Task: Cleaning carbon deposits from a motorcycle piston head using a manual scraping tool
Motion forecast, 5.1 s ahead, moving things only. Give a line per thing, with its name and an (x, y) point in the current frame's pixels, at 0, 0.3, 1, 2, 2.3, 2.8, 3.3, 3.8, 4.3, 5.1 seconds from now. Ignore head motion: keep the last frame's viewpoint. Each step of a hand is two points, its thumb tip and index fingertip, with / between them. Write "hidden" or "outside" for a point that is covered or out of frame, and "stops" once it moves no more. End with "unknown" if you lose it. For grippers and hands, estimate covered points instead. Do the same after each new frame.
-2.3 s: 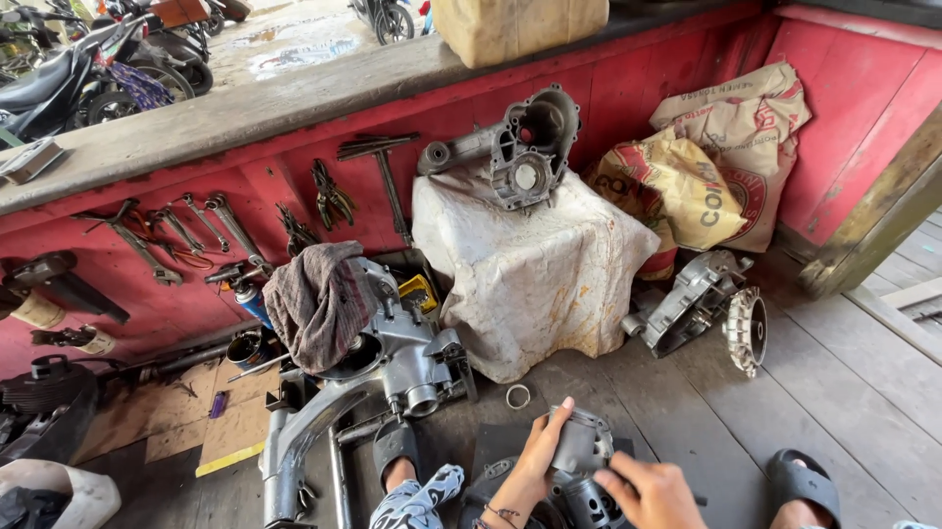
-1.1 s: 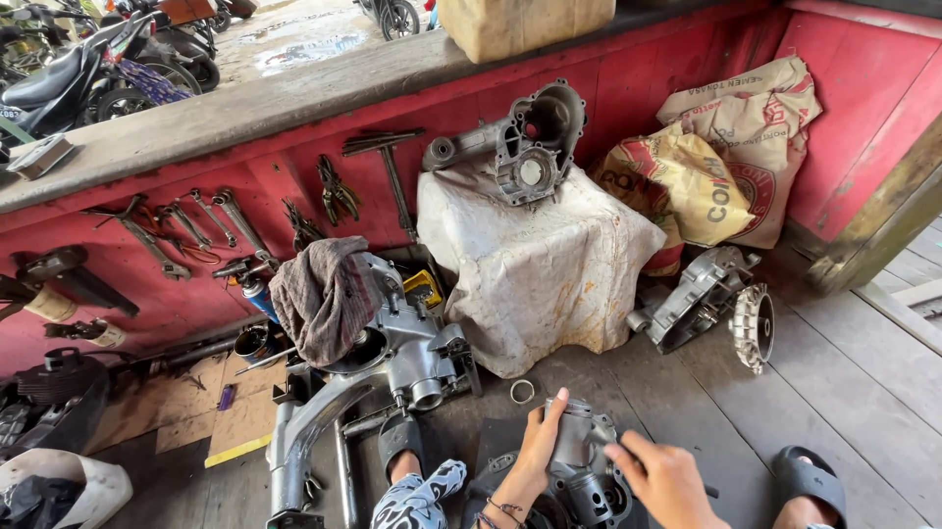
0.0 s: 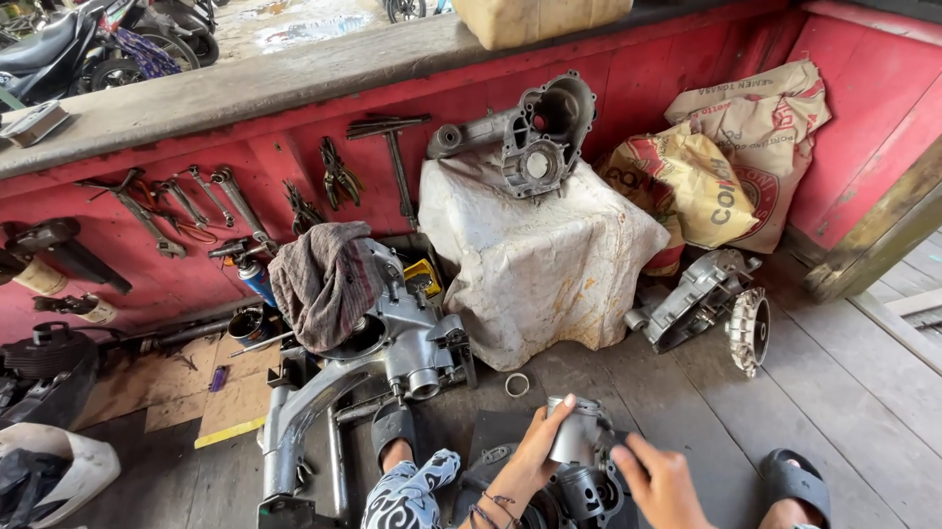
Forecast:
silver metal piston: (577, 432) (576, 436) (578, 437) (582, 436) (586, 438) (581, 437) (585, 440) (586, 442) (583, 414) (580, 417)
black-handled scraping brush: (633, 454) (632, 449) (633, 465) (635, 463) (637, 460) (632, 476) (640, 455) (638, 480) (667, 422) (645, 447)
left hand: (567, 398)/(571, 410) (569, 403)/(581, 412) (567, 404)/(602, 410) (571, 403)/(585, 410) (576, 405)/(591, 415) (573, 406)/(579, 413) (571, 405)/(588, 413) (581, 411)/(598, 419) (597, 441)/(585, 384) (593, 436)/(586, 386)
right hand: (619, 456)/(623, 453) (618, 458)/(621, 457) (622, 465)/(622, 459) (626, 467)/(625, 455) (631, 460)/(631, 458) (621, 479)/(625, 467) (635, 458)/(634, 461) (625, 475)/(630, 471) (655, 425)/(657, 417) (626, 443)/(630, 441)

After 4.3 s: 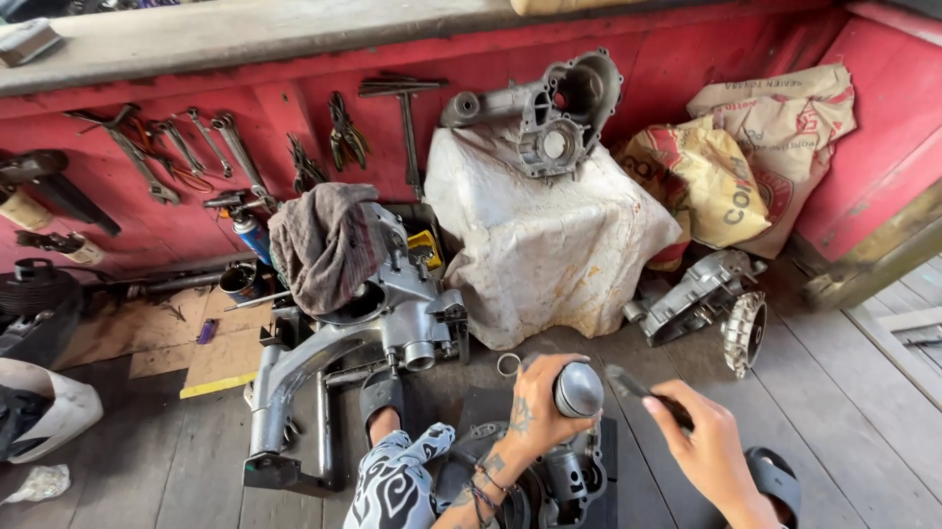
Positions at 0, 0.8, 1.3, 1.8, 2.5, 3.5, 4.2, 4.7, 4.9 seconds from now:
silver metal piston: (578, 391) (576, 393) (583, 402) (584, 409) (585, 410) (595, 417) (594, 415) (594, 418) (598, 422)
black-handled scraping brush: (662, 404) (637, 427) (643, 422) (646, 423) (656, 423) (650, 413) (648, 427) (659, 405) (655, 412)
left hand: (589, 417)/(583, 361) (586, 412)/(585, 363) (591, 427)/(590, 358) (589, 434)/(595, 365) (588, 415)/(595, 355) (586, 439)/(607, 377) (584, 433)/(603, 382) (588, 438)/(603, 386) (593, 444)/(606, 386)
right hand: (649, 406)/(653, 398) (618, 422)/(623, 420) (630, 435)/(627, 420) (631, 425)/(629, 417) (627, 415)/(627, 420) (627, 426)/(630, 417) (621, 441)/(622, 426) (639, 412)/(645, 401) (634, 414)/(638, 409)

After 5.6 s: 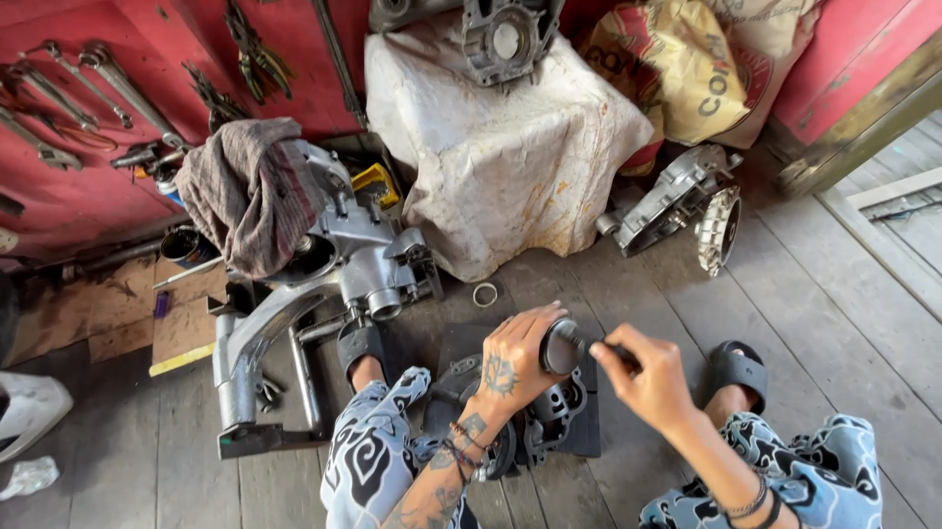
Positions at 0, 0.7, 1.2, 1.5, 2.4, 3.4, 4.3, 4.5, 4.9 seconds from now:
black-handled scraping brush: (618, 354) (597, 386) (613, 364) (618, 360) (616, 355) (617, 353) (577, 368) (610, 350) (628, 327)
right hand: (596, 349)/(602, 354) (577, 385)/(584, 384) (594, 358)/(604, 364) (595, 354)/(605, 361) (596, 343)/(604, 354) (594, 348)/(606, 364) (570, 375)/(579, 390) (591, 351)/(593, 358) (603, 333)/(611, 330)

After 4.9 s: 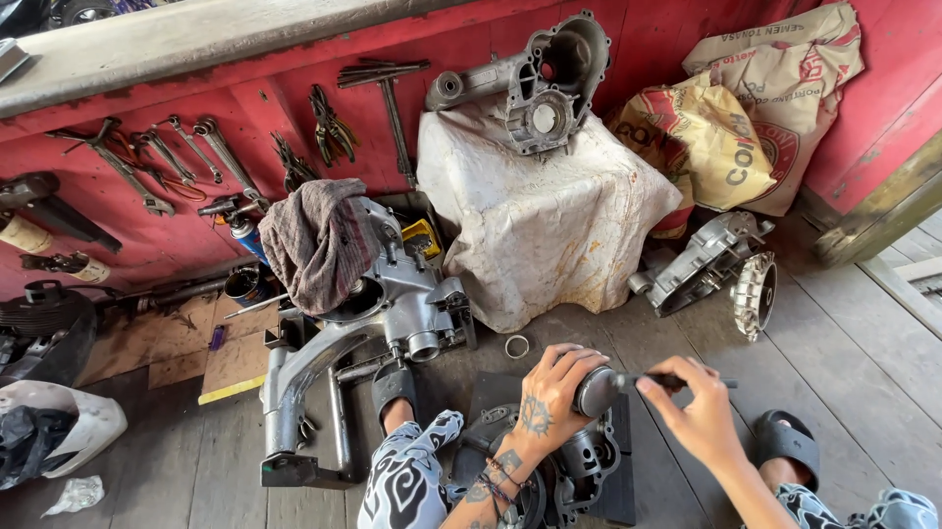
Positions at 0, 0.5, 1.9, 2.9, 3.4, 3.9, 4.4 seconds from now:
black-handled scraping brush: (664, 382) (658, 391) (657, 405) (660, 403) (647, 414) (653, 413) (644, 429)
left hand: (593, 406)/(606, 360) (602, 410)/(599, 364) (625, 435)/(599, 370) (628, 436)/(605, 368) (604, 424)/(601, 368) (608, 427)/(605, 375) (598, 430)/(603, 377)
right hand: (638, 387)/(646, 384) (631, 405)/(643, 395) (634, 397)/(653, 407) (633, 396)/(658, 405) (618, 412)/(638, 421) (623, 409)/(646, 417) (612, 431)/(635, 432)

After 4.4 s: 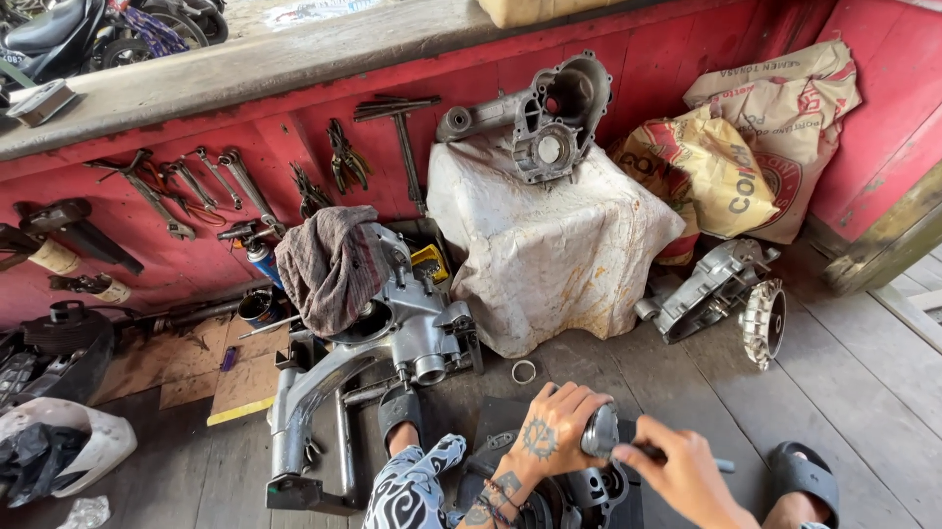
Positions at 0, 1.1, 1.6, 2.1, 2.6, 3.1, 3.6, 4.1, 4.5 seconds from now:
left hand: (604, 454)/(608, 399) (601, 444)/(604, 383) (622, 445)/(606, 379) (607, 446)/(596, 386) (606, 446)/(602, 390) (601, 453)/(600, 394) (602, 451)/(608, 408) (597, 440)/(594, 389) (600, 446)/(600, 396)
right hand: (618, 454)/(642, 456) (621, 438)/(647, 447) (627, 437)/(651, 444) (614, 443)/(639, 451) (629, 429)/(652, 442) (618, 440)/(644, 447) stops

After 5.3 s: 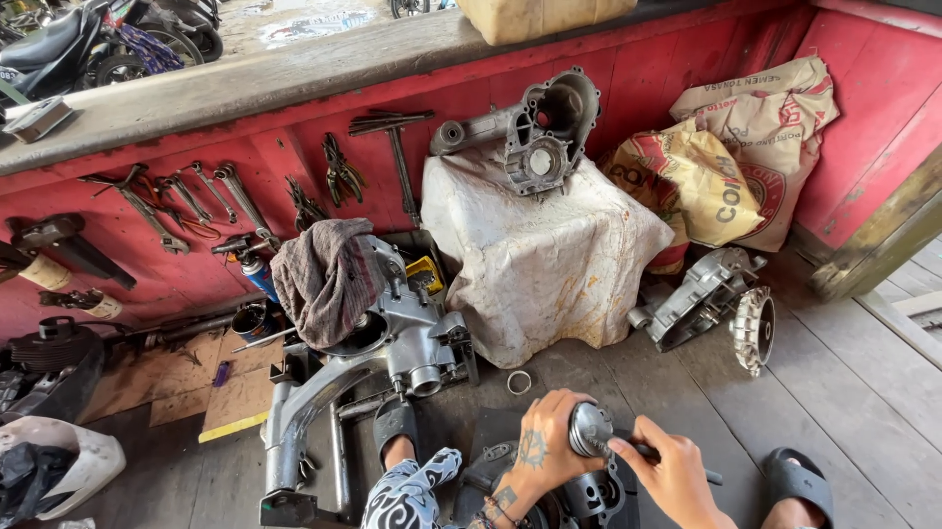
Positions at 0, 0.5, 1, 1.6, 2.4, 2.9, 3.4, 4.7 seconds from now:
silver metal piston: (589, 429) (588, 431) (594, 434) (597, 444) (575, 494) outside outside outside
black-handled scraping brush: (643, 451) (644, 455) (656, 443) (666, 449) (683, 523) outside outside outside
left hand: (600, 458)/(592, 406) (595, 459)/(588, 405) (610, 467)/(601, 407) (611, 474)/(611, 414) (607, 527)/(597, 466) outside outside outside
right hand: (615, 445)/(640, 453) (614, 451)/(642, 460) (619, 435)/(653, 445) (628, 439)/(665, 455) (657, 510)/(666, 525) outside outside outside

